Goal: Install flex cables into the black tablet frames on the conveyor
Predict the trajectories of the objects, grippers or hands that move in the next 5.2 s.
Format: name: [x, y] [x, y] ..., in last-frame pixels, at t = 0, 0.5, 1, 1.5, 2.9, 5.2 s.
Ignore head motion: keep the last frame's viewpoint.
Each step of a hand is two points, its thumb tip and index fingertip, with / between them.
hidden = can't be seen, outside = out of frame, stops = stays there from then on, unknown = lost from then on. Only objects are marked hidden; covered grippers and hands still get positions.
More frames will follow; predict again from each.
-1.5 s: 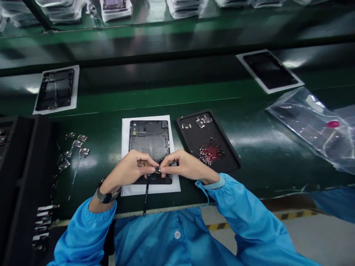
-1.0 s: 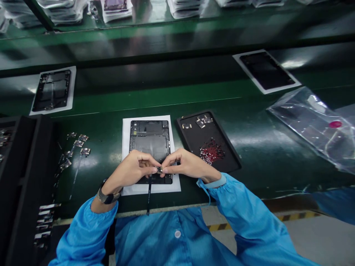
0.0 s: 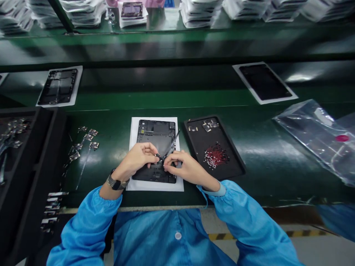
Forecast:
black tablet frame on white sheet: [156, 150] [156, 150] [156, 150] [156, 150] [154, 152] [99, 91]
black tablet frame on white sheet: [265, 81] [265, 81] [265, 81] [265, 81] [265, 81] [221, 77]
flex cable with small circuit board: [169, 149] [167, 149] [168, 149] [167, 148] [100, 91] [100, 91]
left hand: [161, 161]/[158, 155] [161, 164]/[159, 161] [163, 164]/[160, 162] [163, 164]/[160, 162] [148, 131]/[149, 128] [212, 74]/[205, 77]
right hand: [163, 166]/[164, 169] [165, 166]/[164, 169] [166, 166]/[166, 170] [164, 165]/[165, 169] [169, 154]/[164, 153] [254, 123]/[245, 123]

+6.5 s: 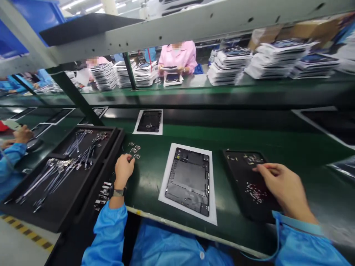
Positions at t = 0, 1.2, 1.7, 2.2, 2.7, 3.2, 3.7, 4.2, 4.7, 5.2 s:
flex cable with small circuit board: hidden [148, 169] [151, 166] [160, 168] [189, 191] [188, 194] stops
left hand: [132, 159]/[132, 158] [148, 154]/[145, 154] [147, 151]/[145, 148] [154, 147]/[153, 143] [198, 177]/[199, 178] [198, 179]/[200, 180] [197, 180]/[200, 183] stops
right hand: [255, 167]/[258, 168] [227, 165]/[228, 166] [218, 164]/[217, 167] [213, 169]/[213, 172] [202, 180]/[203, 183] [202, 182]/[202, 185] stops

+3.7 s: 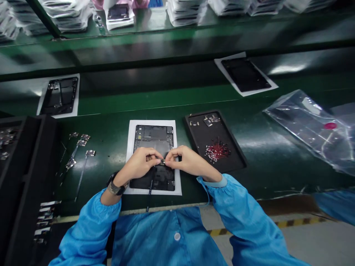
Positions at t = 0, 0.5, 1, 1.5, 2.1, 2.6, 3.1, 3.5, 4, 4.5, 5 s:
flex cable with small circuit board: [152, 182] [150, 182] [151, 181] [151, 183] [152, 182] [154, 182] [149, 141] [153, 134] [159, 143] [176, 160] [176, 160]
left hand: [160, 160]/[163, 161] [160, 161]/[164, 162] [159, 160]/[164, 161] [160, 160]/[164, 163] [162, 163]/[164, 163] [163, 164]/[164, 163] [128, 138]/[125, 133] [144, 143]/[138, 139] [153, 151]/[148, 143] [163, 168]/[162, 164] [164, 171]/[161, 167]
right hand: [165, 163]/[166, 166] [164, 164]/[166, 166] [164, 162]/[165, 166] [164, 163]/[166, 167] [164, 165]/[165, 167] [164, 166]/[166, 167] [171, 173]/[170, 173] [164, 169]/[164, 171] [163, 170]/[162, 173] [165, 173]/[165, 178] [165, 174]/[166, 179]

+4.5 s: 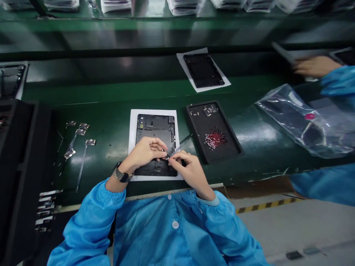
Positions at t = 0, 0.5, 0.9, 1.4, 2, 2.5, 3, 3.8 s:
black tablet frame on white sheet: [155, 144] [155, 144] [155, 144] [155, 144] [155, 144] [157, 149] [130, 81] [94, 69]
black tablet frame on white sheet: [203, 70] [203, 70] [203, 70] [203, 70] [203, 70] [184, 66] [179, 71] [164, 96]
flex cable with small circuit board: [179, 147] [182, 147] [179, 145] [181, 147] [93, 73] stops
left hand: [167, 155]/[167, 151] [168, 157]/[166, 154] [167, 158]/[165, 155] [168, 160]/[166, 156] [150, 154]/[145, 156] [148, 114]/[146, 116] [120, 61]/[121, 64] [83, 71]/[85, 72]
right hand: [169, 159]/[168, 164] [169, 161]/[169, 165] [168, 161]/[168, 165] [167, 161]/[169, 166] [201, 138]/[194, 139] [203, 76]/[207, 75] [194, 80]/[195, 83] [178, 104]/[186, 115]

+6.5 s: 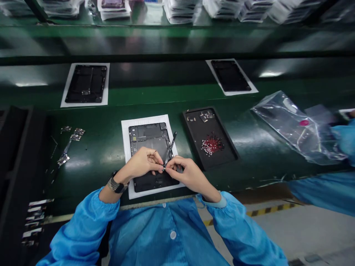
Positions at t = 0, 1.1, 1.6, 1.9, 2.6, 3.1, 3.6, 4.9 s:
black tablet frame on white sheet: [153, 157] [153, 157] [152, 156] [147, 153] [139, 90] [126, 87] stops
black tablet frame on white sheet: [230, 76] [230, 76] [230, 76] [230, 76] [230, 76] [215, 68] [206, 76] [142, 156]
flex cable with small circuit board: [170, 151] [169, 153] [133, 86] stops
left hand: [166, 170]/[162, 165] [168, 171]/[162, 167] [143, 133]/[143, 129] [144, 117]/[142, 119] [154, 55]/[152, 56] [212, 93]/[212, 89] [189, 91]/[195, 91] [135, 194]/[137, 194]
right hand: [167, 168]/[166, 171] [166, 170]/[166, 173] [165, 159]/[157, 156] [179, 144]/[173, 147] [176, 148]/[169, 148] [175, 146]/[170, 147] [193, 136]/[184, 136] [184, 157]/[181, 147]

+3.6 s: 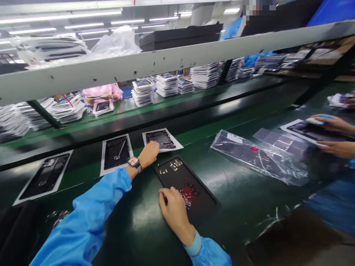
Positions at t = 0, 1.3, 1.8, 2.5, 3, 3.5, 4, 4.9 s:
black tablet frame on white sheet: [161, 140] [124, 228] stops
flex cable with small circuit board: [44, 242] [44, 242] [40, 253] [29, 231] [123, 216] [131, 218] [131, 220] [130, 224]
left hand: [153, 152]/[158, 151] outside [31, 264]/[31, 259] [37, 256]/[39, 256] [117, 242]/[120, 239] [126, 247]/[128, 250] [127, 251]/[129, 252] [128, 253]/[128, 258]
right hand: [163, 193]/[157, 194] [159, 219]/[159, 205] [139, 247]/[136, 244] [134, 253]/[134, 259] [131, 254]/[131, 258] [131, 251]/[130, 256] [130, 252]/[131, 257] [129, 253]/[131, 259]

